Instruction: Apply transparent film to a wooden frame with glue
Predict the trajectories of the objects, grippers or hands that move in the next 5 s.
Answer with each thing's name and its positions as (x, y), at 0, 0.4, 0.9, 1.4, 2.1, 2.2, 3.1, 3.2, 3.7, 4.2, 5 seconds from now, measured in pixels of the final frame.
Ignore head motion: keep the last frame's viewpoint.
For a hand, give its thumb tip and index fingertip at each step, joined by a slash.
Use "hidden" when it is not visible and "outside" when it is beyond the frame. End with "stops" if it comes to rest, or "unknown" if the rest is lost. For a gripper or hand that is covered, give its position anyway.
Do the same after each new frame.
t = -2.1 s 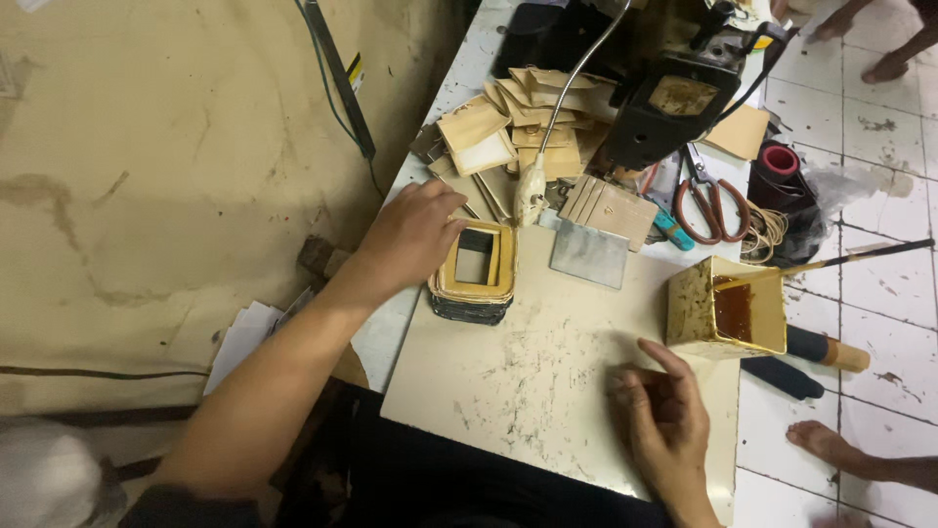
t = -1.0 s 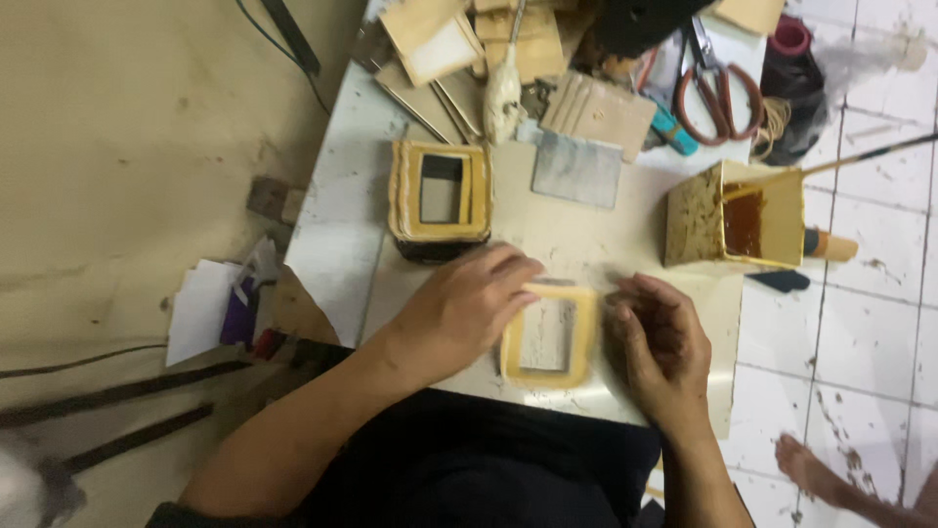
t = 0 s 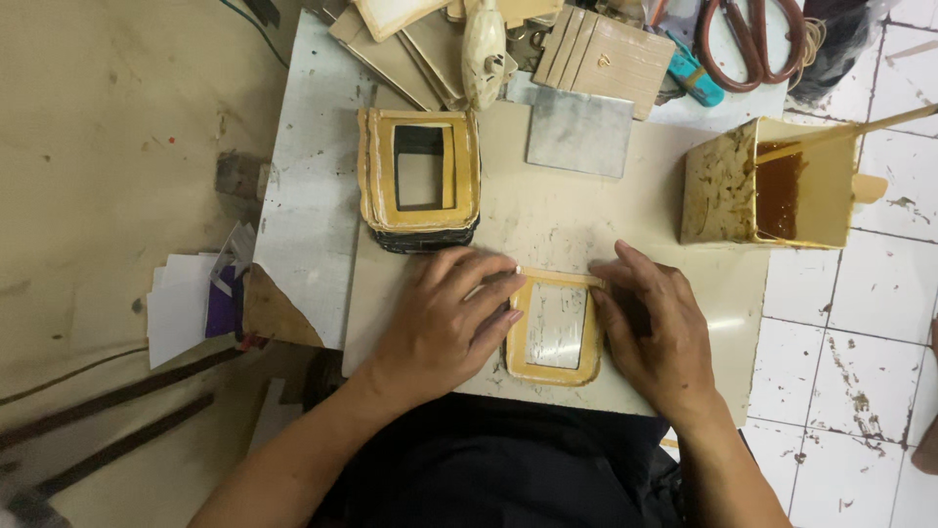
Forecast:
left hand: (512, 313)/(522, 286) (528, 299)/(531, 295) (524, 327)/(528, 306) (519, 349)/(528, 306) (526, 353)/(525, 308) (519, 338)/(520, 295) (519, 312)/(520, 272) (519, 311)/(518, 276) (512, 310)/(508, 274) stops
right hand: (600, 294)/(618, 241) (599, 286)/(620, 235) (591, 313)/(613, 259) (588, 326)/(608, 264) (627, 353)/(649, 293) (718, 328)/(804, 271) (730, 258)/(784, 167) (734, 261)/(784, 166) (807, 255)/(839, 231) (594, 333)/(553, 291) (616, 320)/(585, 275)

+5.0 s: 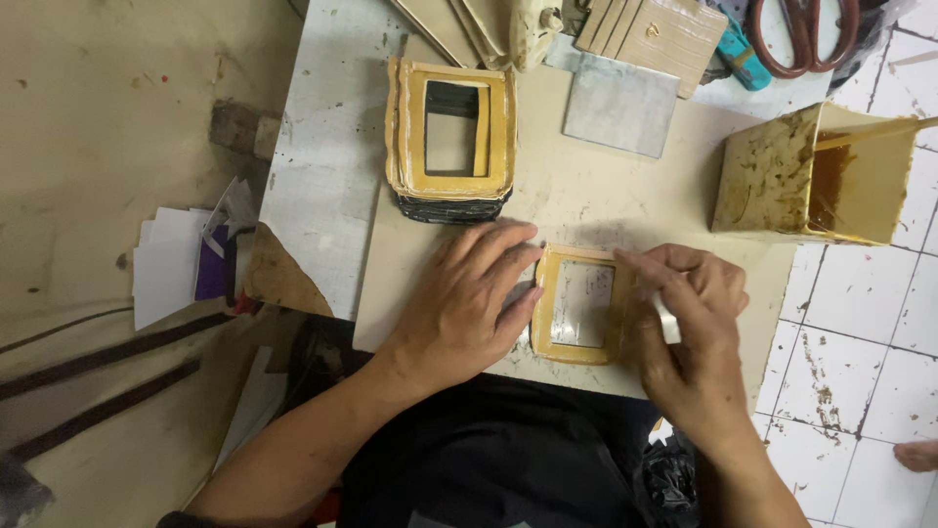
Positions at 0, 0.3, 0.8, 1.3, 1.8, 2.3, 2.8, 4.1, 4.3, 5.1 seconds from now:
tan rectangular frame with clear film window: (582, 304) (582, 304) (582, 304) (582, 304) (582, 304) (584, 306) (604, 326) (590, 307) stops
left hand: (536, 290)/(539, 253) (537, 290)/(539, 253) (536, 289)/(539, 254) (537, 289)/(540, 257) (538, 285)/(533, 264) (539, 289)/(527, 286) (608, 361)/(608, 344) (525, 282)/(528, 257) (534, 279)/(538, 259) (534, 283)/(533, 275)
right hand: (646, 305)/(619, 257) (614, 305)/(574, 259) (601, 305)/(557, 258) (589, 315)/(555, 274) (590, 355)/(551, 310) (581, 364)/(546, 347) (863, 303)/outside (827, 253)/(863, 208) unknown

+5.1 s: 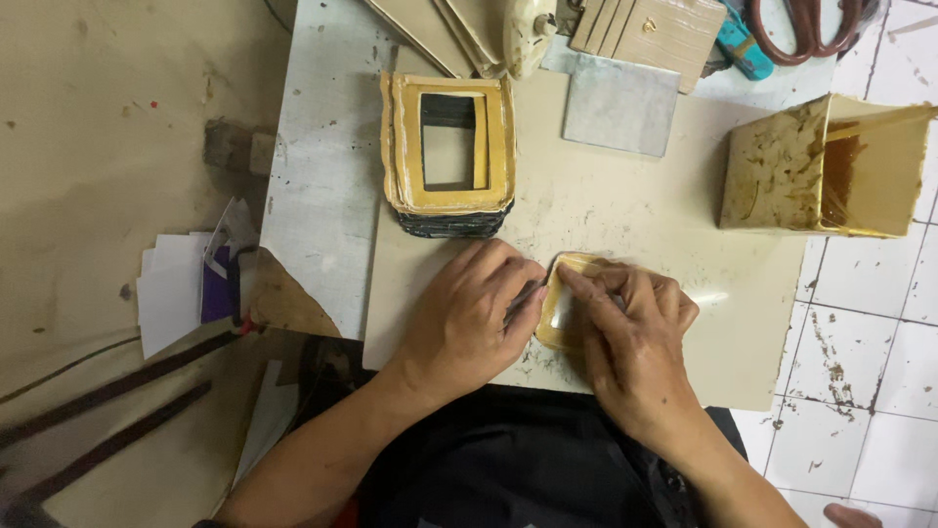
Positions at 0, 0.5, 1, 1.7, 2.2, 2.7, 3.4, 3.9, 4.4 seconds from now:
tan rectangular frame with clear film window: (596, 308) (598, 309) (598, 309) (599, 360) (589, 321) (578, 322) stops
left hand: (540, 289)/(539, 281) (540, 296)/(532, 290) (538, 300)/(527, 304) (592, 342)/(603, 343) (545, 275)/(528, 276) (531, 303)/(519, 302) stops
right hand: (595, 329)/(562, 271) (582, 353)/(549, 309) (595, 347)/(562, 332) (790, 258)/(849, 155) (786, 254)/(824, 164) (732, 365)/(719, 321) (591, 319)/(553, 271) (575, 344)/(550, 295) (584, 371)/(541, 333)

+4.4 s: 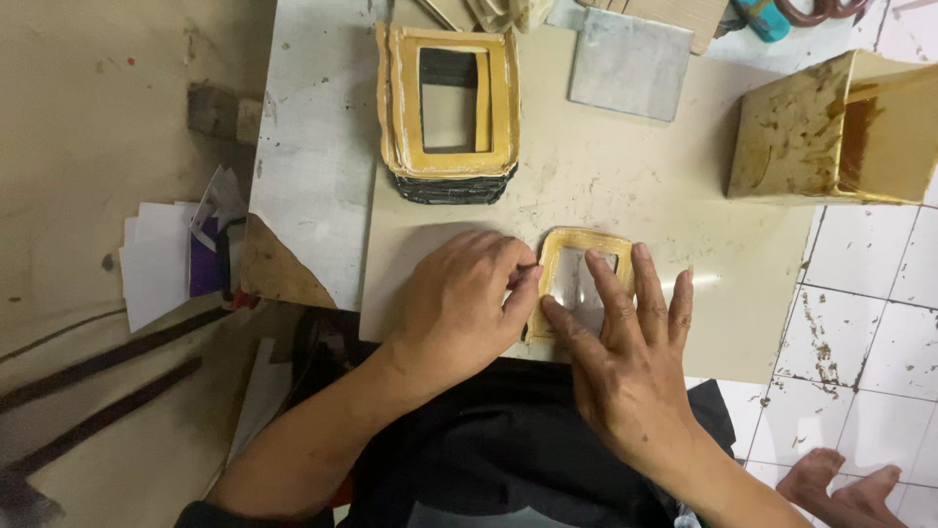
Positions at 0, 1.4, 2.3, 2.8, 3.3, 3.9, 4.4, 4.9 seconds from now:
tan rectangular frame with clear film window: (580, 287) (614, 367) (574, 290) stops
left hand: (535, 273)/(525, 273) (602, 361)/(615, 338) (522, 275)/(524, 248) (519, 275)/(528, 243) stops
right hand: (588, 341)/(545, 302) (804, 236)/(882, 141) unknown

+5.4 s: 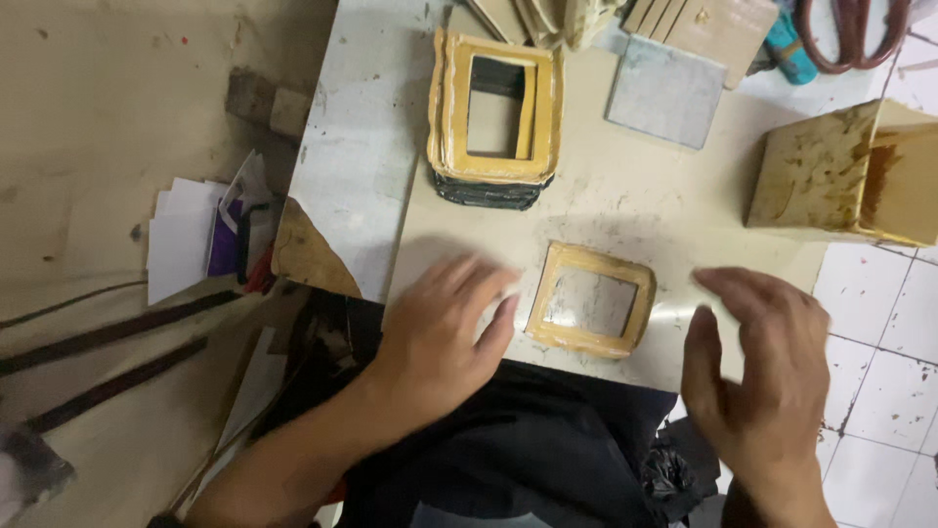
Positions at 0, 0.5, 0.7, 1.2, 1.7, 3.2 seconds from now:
tan rectangular frame with clear film window: (591, 301) (591, 312) (597, 324) (601, 325) (596, 309) (591, 303)
left hand: (512, 304)/(515, 295) (527, 341)/(518, 346) (537, 311)/(529, 313) (552, 278)/(545, 280) (556, 255)/(545, 262) (554, 242)/(542, 253)
right hand: (705, 315)/(694, 286) (668, 311)/(675, 247) (667, 342)/(684, 276) (667, 303)/(700, 240) (655, 280)/(685, 221) (645, 264)/(673, 201)

